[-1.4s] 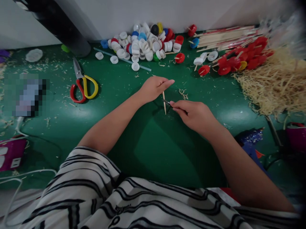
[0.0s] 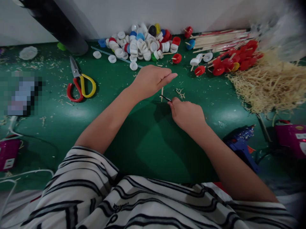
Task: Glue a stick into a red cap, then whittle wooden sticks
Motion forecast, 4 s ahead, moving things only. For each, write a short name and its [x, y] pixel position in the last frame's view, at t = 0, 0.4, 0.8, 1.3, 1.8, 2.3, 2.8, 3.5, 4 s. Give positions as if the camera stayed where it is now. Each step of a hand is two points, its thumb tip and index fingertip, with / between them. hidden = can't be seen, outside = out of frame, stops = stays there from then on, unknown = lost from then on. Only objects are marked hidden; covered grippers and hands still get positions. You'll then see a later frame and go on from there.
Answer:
small dark craft knife: [168, 100] [168, 104] [167, 100] [167, 93] [168, 97] [168, 101] [168, 91] [167, 100] [170, 91]
left hand: [179, 73]/[159, 82] [178, 72]/[161, 83] [175, 74]/[164, 83] [173, 73]/[164, 83] [173, 71]/[163, 83] [173, 74]/[164, 84] stops
right hand: [170, 103]/[173, 106] [172, 106]/[174, 109] [169, 102]/[174, 104] [169, 96]/[173, 98] [170, 101]/[173, 103] [171, 103]/[175, 105] [171, 94]/[175, 97] [170, 101]/[173, 103] [171, 96]/[175, 98]

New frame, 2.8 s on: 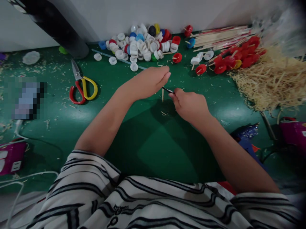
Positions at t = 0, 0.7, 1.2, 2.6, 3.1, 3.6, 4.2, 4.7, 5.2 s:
small dark craft knife: [169, 91] [168, 100] [171, 91] [169, 94] [169, 93] [167, 101] [167, 101] [169, 92] [169, 94]
right hand: [172, 94]/[176, 96] [171, 101]/[174, 103] [172, 96]/[176, 97] [172, 98]/[176, 99] [171, 96]/[175, 98] [170, 103]/[175, 105] [170, 101]/[174, 103] [171, 96]/[176, 98] [170, 98]/[174, 101]

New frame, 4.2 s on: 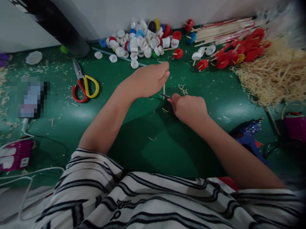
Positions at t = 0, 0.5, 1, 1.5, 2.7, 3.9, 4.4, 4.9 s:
small dark craft knife: [168, 97] [170, 89] [170, 91] [168, 99] [169, 95] [169, 91] [169, 100] [170, 89]

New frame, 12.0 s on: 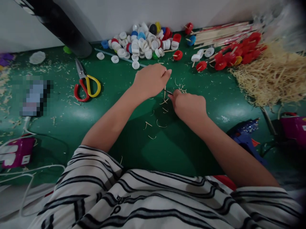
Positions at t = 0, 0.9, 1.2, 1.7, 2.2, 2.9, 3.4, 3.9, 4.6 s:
thin wooden stick: [165, 90] [165, 89] [165, 89] [165, 89] [165, 90] [165, 90] [165, 90] [165, 90] [161, 76]
small dark craft knife: [170, 94] [171, 94] [170, 94] [169, 97] [170, 97] [170, 96] [170, 101] [169, 99] [181, 108]
left hand: [170, 70]/[159, 82] [169, 71]/[160, 82] [169, 71]/[160, 83] [168, 70]/[160, 82] [166, 72]/[160, 82] [166, 71]/[160, 83] [166, 72]/[160, 83] [170, 72]/[161, 83] [161, 57]/[150, 73]
right hand: [172, 96]/[176, 98] [173, 96]/[177, 99] [173, 96]/[177, 98] [172, 99]/[176, 102] [172, 98]/[177, 101] [172, 99]/[175, 102] [173, 102]/[176, 107] [173, 101]/[176, 104] [179, 111]/[182, 111]

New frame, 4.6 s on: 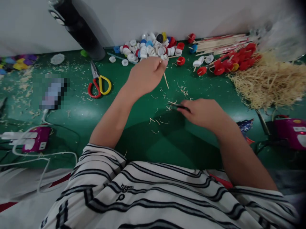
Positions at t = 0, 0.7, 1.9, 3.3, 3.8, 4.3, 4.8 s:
thin wooden stick: [165, 78] [142, 76] hidden [195, 174] [195, 172] [206, 205] [207, 176]
small dark craft knife: [182, 107] [137, 150] [169, 152] [163, 120] [181, 102] [142, 116] [172, 87]
left hand: [165, 62]/[156, 75] [141, 54]/[131, 77] unknown
right hand: [179, 109]/[183, 110] [146, 148]/[136, 143] [167, 156]/[168, 158] [167, 122]/[165, 121] [184, 104]/[182, 104] [148, 116]/[146, 117] [176, 91]/[174, 90]

